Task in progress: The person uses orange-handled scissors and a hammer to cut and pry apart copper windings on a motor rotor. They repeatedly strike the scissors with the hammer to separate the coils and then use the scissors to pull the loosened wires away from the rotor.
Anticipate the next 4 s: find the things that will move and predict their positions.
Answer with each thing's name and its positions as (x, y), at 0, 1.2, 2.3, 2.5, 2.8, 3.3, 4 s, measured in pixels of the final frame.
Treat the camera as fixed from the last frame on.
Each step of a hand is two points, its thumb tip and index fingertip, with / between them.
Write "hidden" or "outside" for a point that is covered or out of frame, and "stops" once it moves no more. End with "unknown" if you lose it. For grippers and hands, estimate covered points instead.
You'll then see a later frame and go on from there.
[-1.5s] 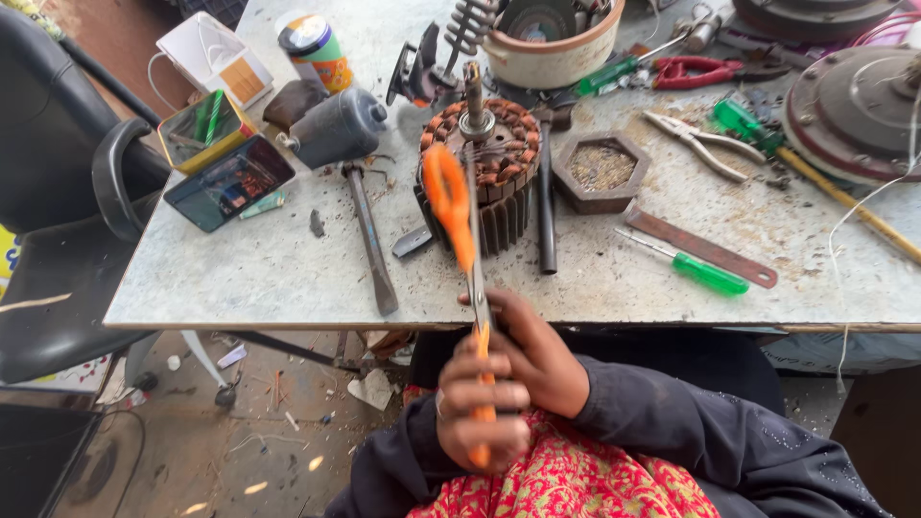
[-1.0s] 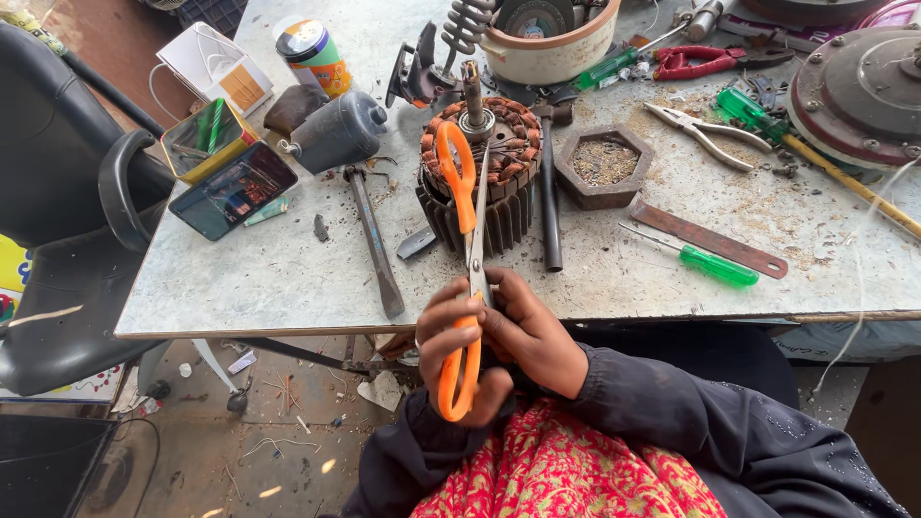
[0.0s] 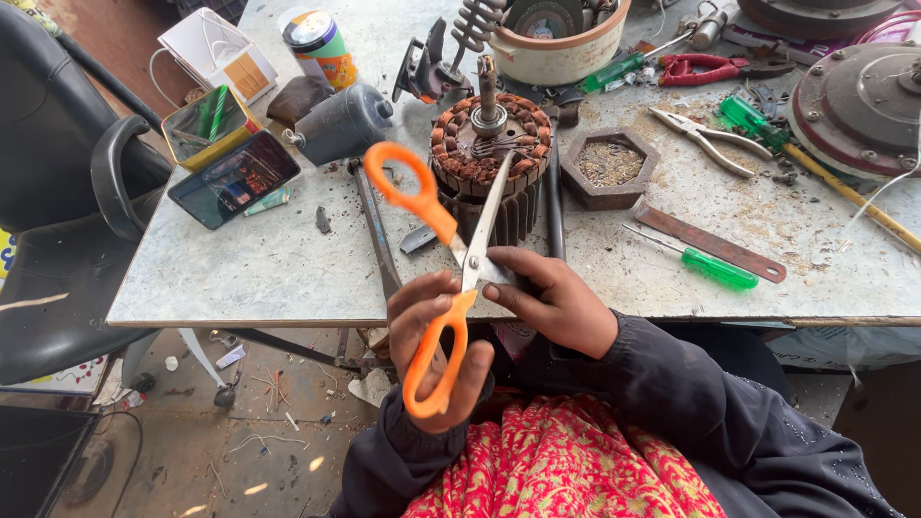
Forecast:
claw hammer: (554, 184) (554, 184) (554, 184) (554, 184) (553, 180) (571, 187) (580, 181)
left hand: (487, 344)/(443, 298) (461, 384)/(457, 360) (501, 374)/(424, 286) (497, 381)/(424, 281) (514, 376)/(439, 276) (514, 369)/(436, 271) (503, 386)/(430, 262)
right hand: (490, 295)/(483, 258) (508, 298)/(499, 250) (527, 249)/(525, 212) (533, 272)/(555, 210) (546, 267)/(553, 203) (602, 239)/(615, 202) (599, 226)/(611, 188)

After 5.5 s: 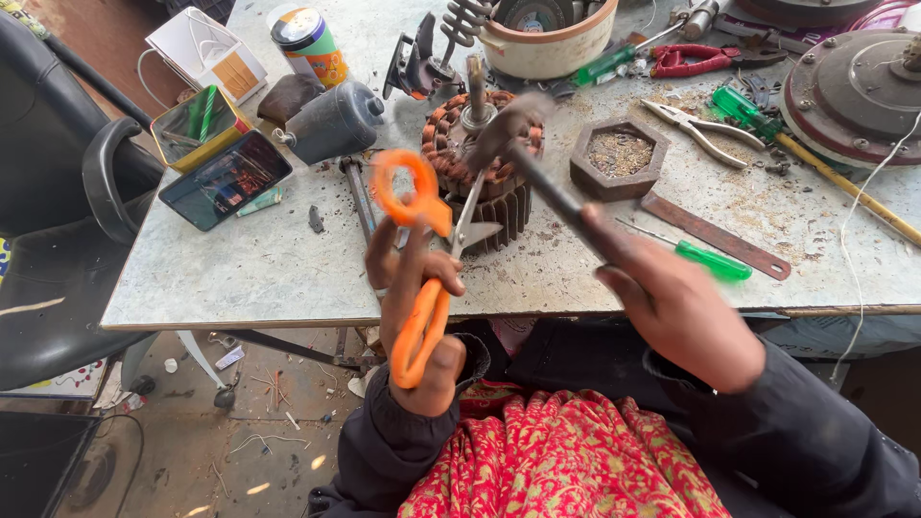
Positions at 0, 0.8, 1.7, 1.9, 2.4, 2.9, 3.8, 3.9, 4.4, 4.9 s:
orange-handled scissors: (455, 242) (441, 239) (456, 237) (461, 233) (464, 228) (464, 234) (467, 235) (466, 234) (481, 238) (477, 238)
claw hammer: (554, 194) (545, 189) (521, 236) (522, 244) (527, 239) (529, 225) (535, 221) (534, 221) (535, 224) (542, 217)
left hand: (444, 350)/(419, 219) (368, 356)/(392, 267) (467, 336)/(413, 244) (479, 333)/(420, 224) (456, 276)/(446, 269) (467, 283)/(453, 278) (484, 265)/(474, 214) (486, 264)/(480, 213) (494, 263)/(506, 237) (492, 254)/(488, 214)
right hand: (600, 281)/(591, 206) (583, 274)/(577, 203) (567, 309)/(550, 249) (568, 315)/(550, 257) (566, 312)/(560, 254) (569, 300)/(560, 240) (561, 301)/(567, 240) (563, 303)/(566, 241) (561, 302)/(564, 238) (572, 296)/(573, 234)

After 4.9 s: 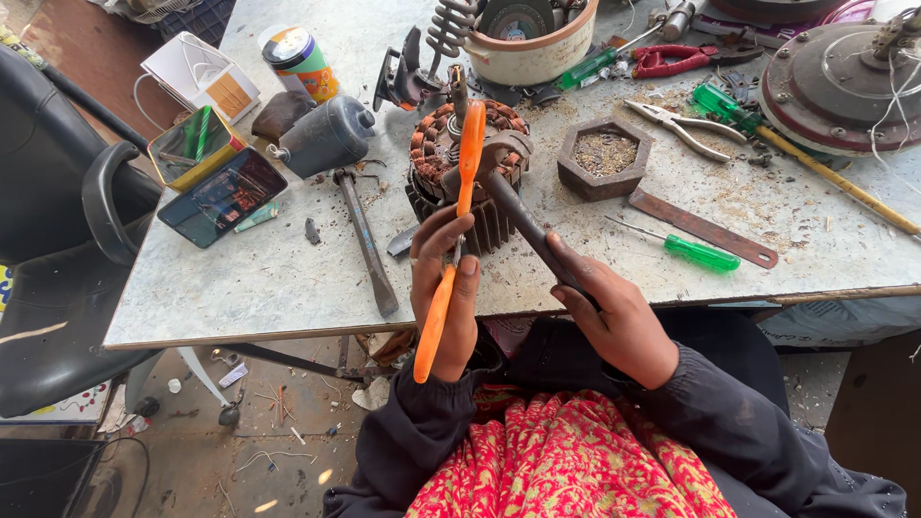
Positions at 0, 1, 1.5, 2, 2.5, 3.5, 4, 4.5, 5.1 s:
orange-handled scissors: (459, 242) (447, 240) (442, 241) (446, 244) (440, 247) (334, 327) (323, 333) (349, 358) (362, 369)
claw hammer: (524, 220) (531, 215) (565, 196) (619, 101) (621, 134) (582, 93) stops
rotor with copper windings: (465, 140) (465, 140) (465, 140) (465, 140) (465, 140) (463, 136) (484, 161) (473, 164) (473, 164)
finned metal motor housing: (485, 223) (485, 223) (485, 223) (485, 223) (485, 223) (485, 223) (474, 231) (445, 218) (445, 218)
left hand: (474, 257)/(468, 219) (456, 225)/(439, 186) (449, 225)/(432, 192) (459, 223)/(442, 203) (448, 228)/(429, 220) (312, 333)/(293, 326) (308, 338)/(295, 335) (324, 367)/(319, 345) (368, 348)/(366, 335)
right hand: (556, 296)/(554, 235) (560, 293)/(562, 229) (590, 285)/(600, 224) (651, 215)/(657, 133) (667, 239)/(667, 158) (523, 142)/(501, 82) (558, 192)/(545, 157) (578, 158)/(574, 114) (553, 136)/(548, 111)

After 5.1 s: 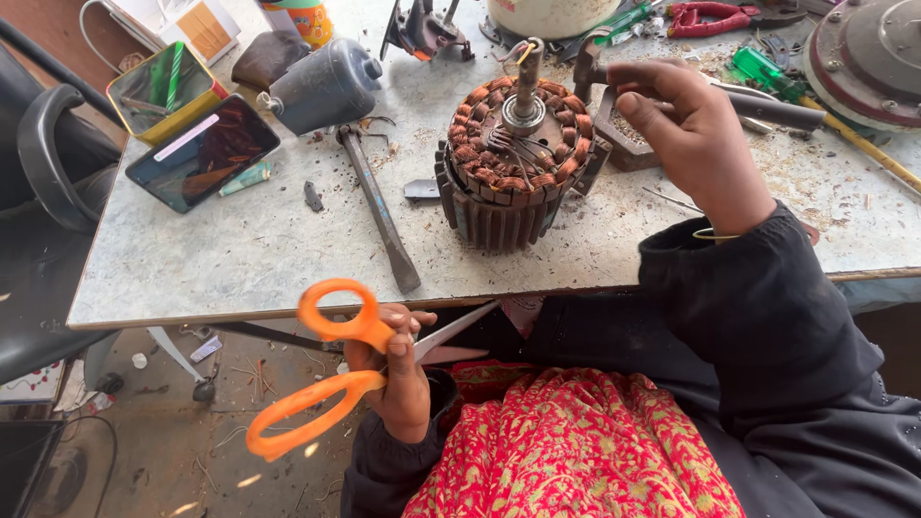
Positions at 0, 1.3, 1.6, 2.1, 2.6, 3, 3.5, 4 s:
orange-handled scissors: (391, 358) (485, 335) (462, 341) (504, 288) (469, 258) (465, 257) (483, 263) (451, 267)
rotor with copper windings: (521, 132) (520, 131) (608, 60) (658, 132) (658, 126) (667, 124) (672, 150) (639, 189)
finned metal motor housing: (504, 211) (504, 211) (504, 211) (504, 211) (489, 146) (500, 136) (488, 139) (488, 139)
hexagonal metal ring: (625, 132) (625, 132) (625, 132) (625, 132) (625, 132) (658, 175) (628, 190) (621, 235)
small green-handled screwdriver: (673, 201) (673, 201) (673, 201) (673, 201) (744, 216) (760, 202) (779, 184) (779, 184)
flat rusty metal strip: (809, 233) (809, 233) (809, 233) (809, 233) (716, 185) (737, 192) (761, 201) (783, 209)
left hand: (398, 335)/(394, 320) (508, 329)/(510, 315) (483, 326)/(485, 315) (527, 281)/(525, 273) (484, 230)/(486, 228) (476, 226)/(484, 221) (501, 233)/(510, 235) (469, 243)/(474, 229)
right hand: (621, 103)/(613, 73) (523, 91)/(518, 63) outside (663, 89)/(672, 84) (717, 215)/(729, 206) (790, 68)/(730, 82) (690, 120)/(669, 103) (694, 190)/(703, 132)

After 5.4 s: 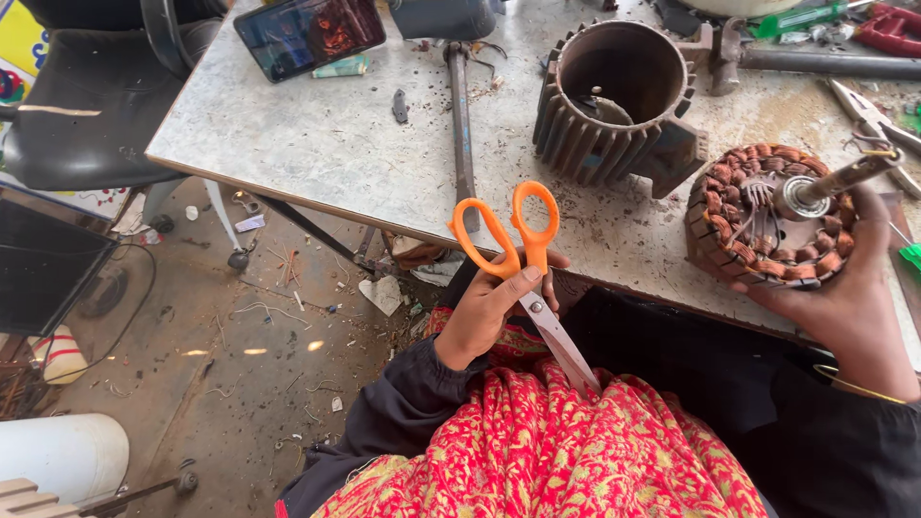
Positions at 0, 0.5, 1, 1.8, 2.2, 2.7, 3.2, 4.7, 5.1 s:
orange-handled scissors: (531, 299) (530, 294) (559, 324) (590, 373) (608, 384) (684, 390) (657, 341) (609, 332) (615, 333)
rotor with copper windings: (777, 213) (759, 245) (752, 235) (752, 235) (752, 235) (752, 235) (752, 235) (752, 235) (760, 232)
hexagonal metal ring: (712, 259) (712, 290) (721, 289) stops
left hand: (535, 269)/(560, 263) (521, 264)/(543, 246) (557, 310)/(573, 273) (540, 364)/(560, 289) (624, 415)/(650, 361) (586, 500)/(651, 381) (587, 399)/(614, 323) (590, 367)/(602, 313) (592, 368)/(615, 311)
right hand: (741, 288)/(847, 177) (738, 325)/(833, 214) (635, 389)/(639, 363) (668, 404)/(656, 394) (696, 399)/(689, 381) (783, 377)/(796, 361) (759, 317)/(754, 278) (740, 346)/(862, 269) (724, 310)/(826, 229)

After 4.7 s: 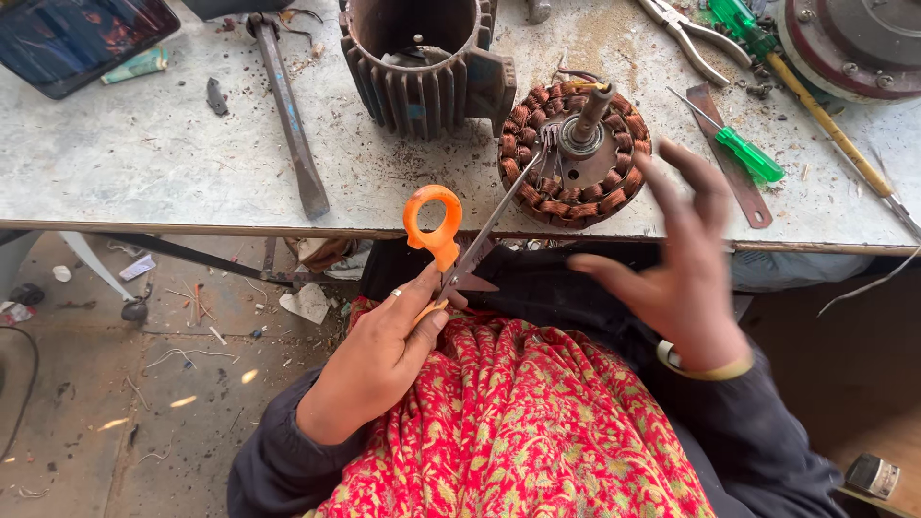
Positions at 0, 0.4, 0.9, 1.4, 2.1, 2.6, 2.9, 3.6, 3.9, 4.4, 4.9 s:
orange-handled scissors: (453, 276) (459, 276) (464, 271) (478, 262) (485, 255) (474, 231) (471, 221) (477, 223) (474, 231) (475, 235) (493, 223)
claw hammer: (538, 9) (538, 9) (538, 9) (538, 9) (538, 9) (538, 9) outside outside outside (820, 106) (686, 199)
rotor with copper windings: (574, 151) (576, 144) (582, 131) stops
left hand: (443, 315)/(443, 260) (446, 315)/(454, 254) (455, 310)/(465, 247) (465, 301)/(476, 235) (473, 290)/(480, 228) (454, 275)/(469, 222) (444, 266)/(463, 223) (446, 263)/(467, 217) (445, 271)/(464, 215) (444, 278)/(461, 219) (466, 260)/(484, 190)
right hand: (573, 256)/(641, 156) (561, 226)/(613, 127) (566, 233)/(630, 115) (698, 183)/(723, 154) (745, 75)/(754, 56) (625, 22)/outside outside outside outside (802, 190)/(814, 143) (697, 235)/(710, 192)

